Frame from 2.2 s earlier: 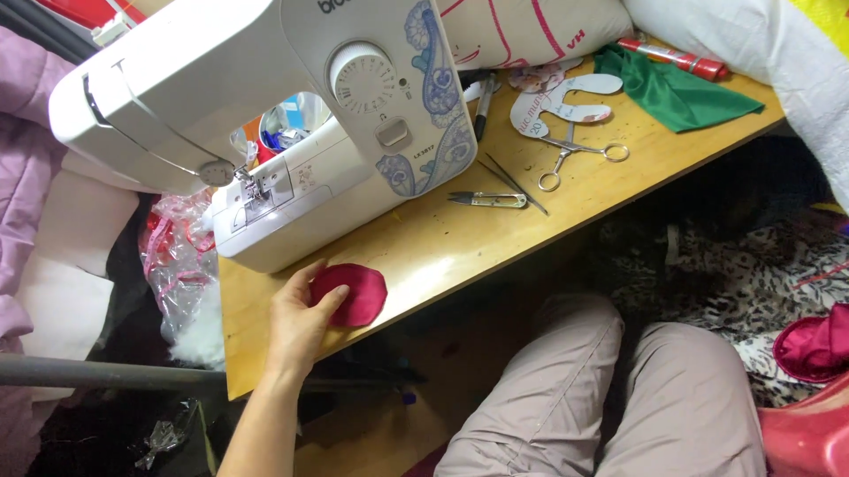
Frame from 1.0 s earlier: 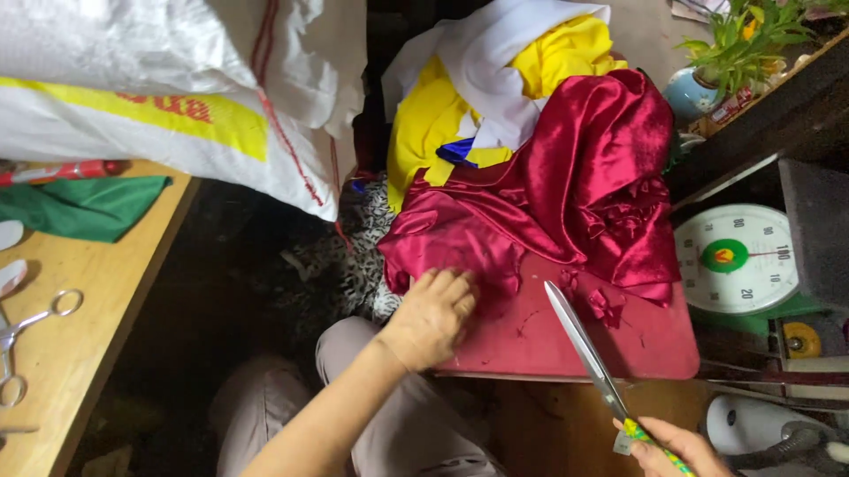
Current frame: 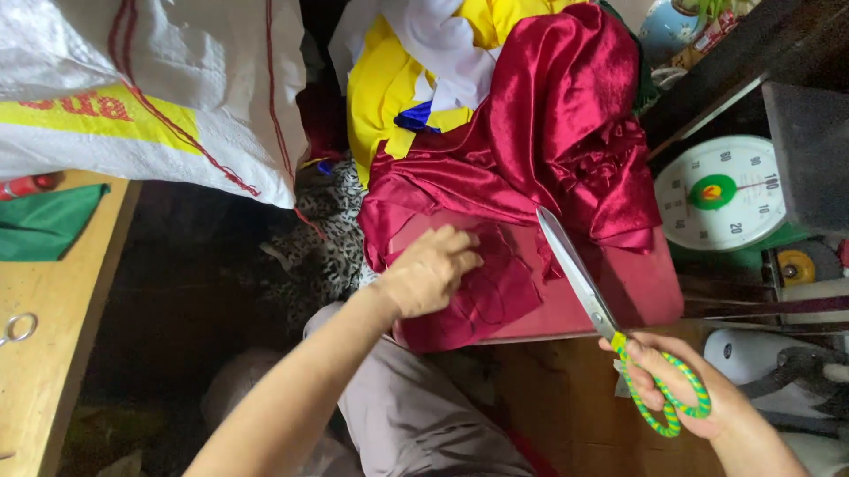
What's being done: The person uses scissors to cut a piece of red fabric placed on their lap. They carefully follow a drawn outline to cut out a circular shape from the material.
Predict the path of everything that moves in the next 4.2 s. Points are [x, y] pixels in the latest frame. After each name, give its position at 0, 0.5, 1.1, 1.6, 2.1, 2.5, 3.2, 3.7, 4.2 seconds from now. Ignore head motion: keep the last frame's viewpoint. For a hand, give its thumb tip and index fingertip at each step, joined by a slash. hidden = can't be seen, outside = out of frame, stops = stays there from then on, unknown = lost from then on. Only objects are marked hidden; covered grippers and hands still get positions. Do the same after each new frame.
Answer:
large scissors with green-yellow handles: [604, 322] [616, 348] [603, 360] [608, 377] [604, 406] [600, 432] [594, 442] [573, 415] [558, 390]
red fabric piece with drawn outlines: [464, 285] [461, 275] [513, 240] [464, 270] [464, 270] [463, 269] [460, 267] stops
left hand: [455, 276]/[480, 259] [441, 239]/[441, 232] [489, 202]/[455, 186] [420, 285]/[408, 263] [426, 316]/[407, 284] [510, 326]/[507, 322] [499, 318]/[498, 321] [499, 322]/[498, 322] [494, 263]/[469, 224]
right hand: [628, 346]/[600, 348] [642, 381]/[607, 375] [639, 390]/[594, 384] [653, 411]/[602, 400] unknown

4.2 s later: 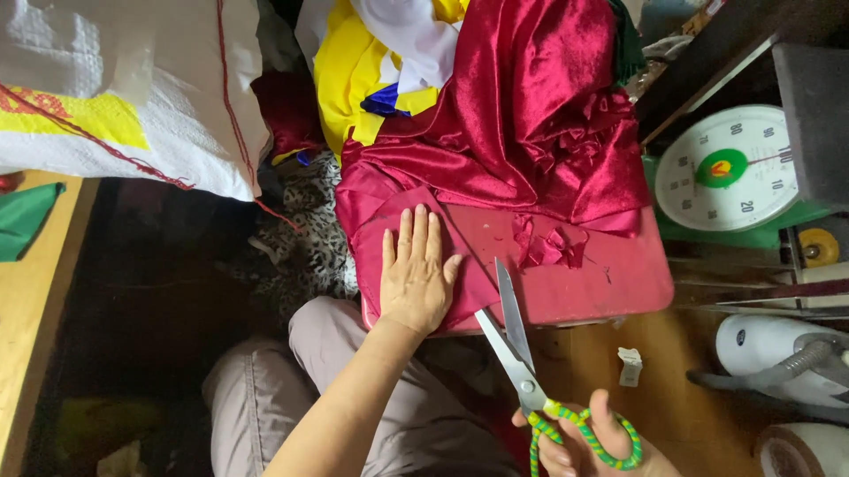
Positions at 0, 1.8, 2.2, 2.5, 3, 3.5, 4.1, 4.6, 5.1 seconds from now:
large scissors with green-yellow handles: [527, 387] hidden [578, 421] [578, 420] [572, 413] [548, 396] [537, 366] [520, 351] [513, 347]
left hand: [459, 255]/[433, 214] [475, 320]/[462, 305] [484, 302]/[476, 302] [488, 309]/[477, 295] [478, 298]/[476, 296] [473, 289]/[467, 291] [440, 253]/[430, 213] [442, 256]/[431, 212] [447, 262]/[435, 217]

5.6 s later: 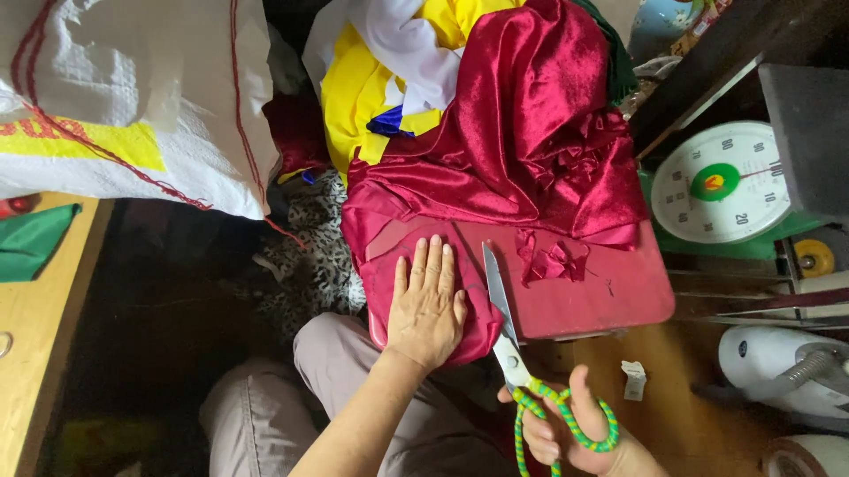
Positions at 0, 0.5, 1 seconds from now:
large scissors with green-yellow handles: [511, 362] [512, 351] [502, 334]
right hand: [584, 369]/[499, 398] [580, 360]/[506, 390] [556, 336]/[494, 370]

